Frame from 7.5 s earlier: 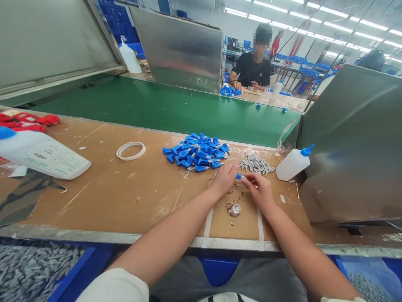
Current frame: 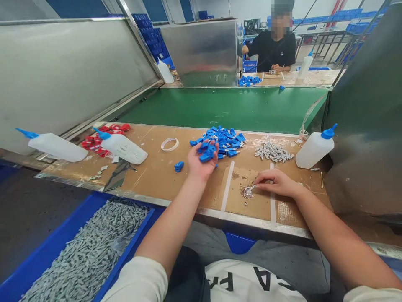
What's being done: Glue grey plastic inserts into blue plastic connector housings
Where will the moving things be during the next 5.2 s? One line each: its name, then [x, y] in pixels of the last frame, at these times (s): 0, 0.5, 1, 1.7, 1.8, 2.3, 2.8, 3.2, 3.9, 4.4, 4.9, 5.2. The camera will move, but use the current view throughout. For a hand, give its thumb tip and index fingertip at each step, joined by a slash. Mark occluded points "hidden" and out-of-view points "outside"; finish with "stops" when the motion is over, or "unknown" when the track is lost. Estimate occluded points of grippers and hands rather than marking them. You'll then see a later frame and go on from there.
handful of blue connector housings: [207, 151] [239, 151] [245, 160] [249, 166] [249, 167] [248, 165] [241, 156] [240, 154] [219, 143] hidden hidden hidden
small grey plastic insert: [252, 187] [252, 186] [264, 159] [261, 157] [260, 158] [260, 159] [250, 170] [249, 171] hidden hidden hidden hidden
blue plastic connector housing: hidden hidden [249, 150] [254, 158] [254, 159] [255, 158] [242, 172] [241, 170] hidden hidden hidden hidden
blue plastic connector housing: hidden hidden hidden hidden hidden hidden hidden hidden hidden [231, 142] [237, 144] [244, 148]
small grey plastic insert: hidden hidden hidden hidden hidden hidden hidden hidden hidden hidden [260, 146] [261, 162]
left hand: [201, 142]/[206, 141] [244, 138]/[244, 141] [249, 144]/[251, 154] [255, 150]/[254, 165] [256, 151]/[254, 166] [254, 149]/[251, 163] [242, 142]/[244, 149] [241, 141]/[241, 145] [212, 128]/[217, 131] [237, 141]/[242, 137] [244, 145]/[248, 141] [249, 150]/[250, 148]
right hand: [256, 188]/[254, 188] [255, 185]/[255, 187] [266, 160]/[268, 160] [266, 162]/[262, 161] [265, 163]/[260, 162] [262, 160]/[266, 168] [250, 172]/[257, 178] [250, 173]/[257, 179] [246, 134]/[249, 139] [258, 154]/[258, 154] [260, 144]/[262, 148] [263, 164]/[261, 161]

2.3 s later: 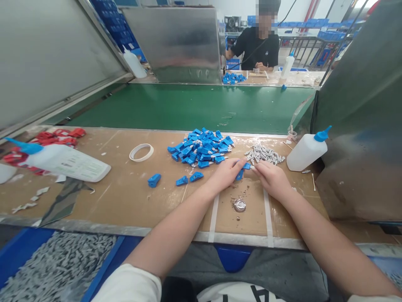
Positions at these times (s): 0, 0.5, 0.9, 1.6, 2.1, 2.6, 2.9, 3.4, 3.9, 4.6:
handful of blue connector housings: [239, 174] [231, 165] [229, 163] [203, 151] hidden hidden hidden hidden hidden hidden
small grey plastic insert: [252, 167] [241, 180] [240, 181] hidden hidden hidden hidden hidden hidden hidden
blue plastic connector housing: [246, 166] [233, 183] [232, 181] hidden hidden hidden hidden hidden hidden hidden
blue plastic connector housing: hidden hidden hidden hidden [219, 149] [226, 151] [233, 156] [239, 161] [236, 163] [239, 175]
small grey plastic insert: hidden hidden hidden hidden hidden [251, 151] [254, 170] [245, 202] [257, 168] [251, 174]
left hand: [245, 156]/[243, 171] [232, 149]/[233, 156] [230, 148]/[230, 153] [193, 135]/[200, 137] [226, 149]/[231, 142] [234, 153]/[238, 147] [240, 159]/[241, 155] [247, 166]/[247, 160] [242, 163]/[239, 171] [245, 166]/[238, 179]
right hand: [255, 168]/[260, 176] [242, 182]/[250, 188] [242, 184]/[250, 189] [235, 138]/[238, 143] [249, 159]/[248, 159] [250, 149]/[253, 153] [257, 174]/[253, 169] [247, 203]/[250, 203] [259, 170]/[260, 166] [256, 178]/[253, 177]

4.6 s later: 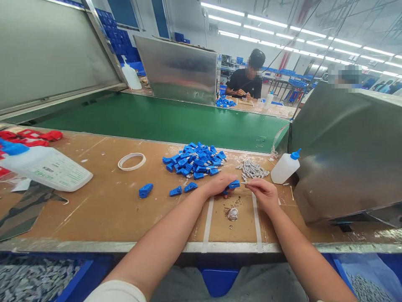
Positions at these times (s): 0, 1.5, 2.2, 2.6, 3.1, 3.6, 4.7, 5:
blue plastic connector housing: [234, 185] [223, 195] [224, 157] hidden hidden hidden hidden hidden
small grey plastic insert: [244, 184] [231, 195] [230, 160] hidden hidden hidden hidden hidden
blue plastic connector housing: hidden hidden hidden hidden hidden [222, 163] [233, 167] [237, 177]
small grey plastic insert: hidden hidden hidden hidden hidden [243, 176] [237, 211] [246, 182]
left hand: [240, 176]/[232, 188] [222, 163]/[226, 172] [203, 157]/[195, 156] [195, 153]/[200, 156] [197, 152]/[202, 152] [217, 156]/[224, 160] [236, 167]/[236, 167] [237, 167]/[235, 179]
right hand: [248, 187]/[246, 186] [232, 196]/[234, 202] [230, 161]/[231, 168] [222, 156]/[225, 161] [246, 180]/[248, 180] [244, 180]/[245, 181] [240, 207]/[243, 210] [251, 184]/[250, 185]

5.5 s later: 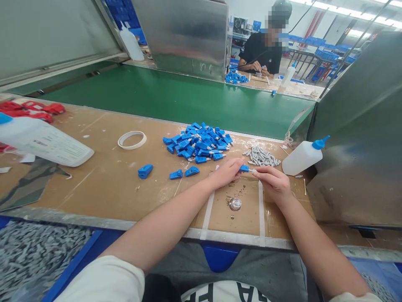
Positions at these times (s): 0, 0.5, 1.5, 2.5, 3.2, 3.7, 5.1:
blue plastic connector housing: [244, 169] [244, 168] [237, 152] hidden hidden hidden hidden
small grey plastic insert: [252, 171] [250, 170] [244, 155] hidden hidden hidden hidden
blue plastic connector housing: hidden hidden hidden [229, 147] [242, 162] [243, 163] [243, 169]
small grey plastic insert: hidden hidden hidden [249, 159] [253, 186] [240, 198] [253, 170]
left hand: [245, 157]/[241, 172] [244, 158]/[241, 169] [219, 145]/[214, 137] [230, 150]/[237, 145] [248, 166]/[250, 161] [249, 168]/[250, 162] [251, 176]/[249, 173]
right hand: [259, 177]/[251, 176] [255, 170]/[254, 178] [243, 154]/[244, 165] [248, 159]/[248, 156] [253, 185]/[255, 184] [239, 193]/[250, 199] [257, 171]/[254, 171]

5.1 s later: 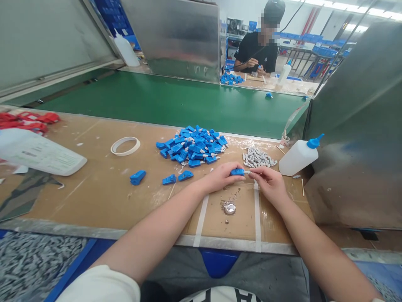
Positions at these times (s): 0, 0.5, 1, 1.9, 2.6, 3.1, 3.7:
blue plastic connector housing: [169, 180] [169, 180] [169, 180] [169, 180] [198, 173] [223, 168] hidden
blue plastic connector housing: [185, 175] [185, 175] [185, 175] [185, 175] [188, 175] [230, 153] [234, 157]
blue plastic connector housing: [237, 172] [238, 173] [227, 182] hidden hidden hidden hidden
small grey plastic insert: [247, 172] [244, 176] [235, 183] hidden hidden hidden hidden
small grey plastic insert: hidden hidden hidden hidden hidden [245, 186] [233, 207]
left hand: [245, 179]/[244, 175] [245, 170]/[246, 163] [220, 159]/[236, 159] [202, 133]/[200, 133] [193, 179]/[187, 178] [232, 144]/[234, 152] [242, 160]/[236, 156]
right hand: [251, 174]/[249, 174] [245, 177]/[250, 185] [235, 182]/[241, 189] [249, 169]/[247, 166] [248, 171]/[244, 171] [246, 186]/[246, 184] [239, 210]/[238, 210]

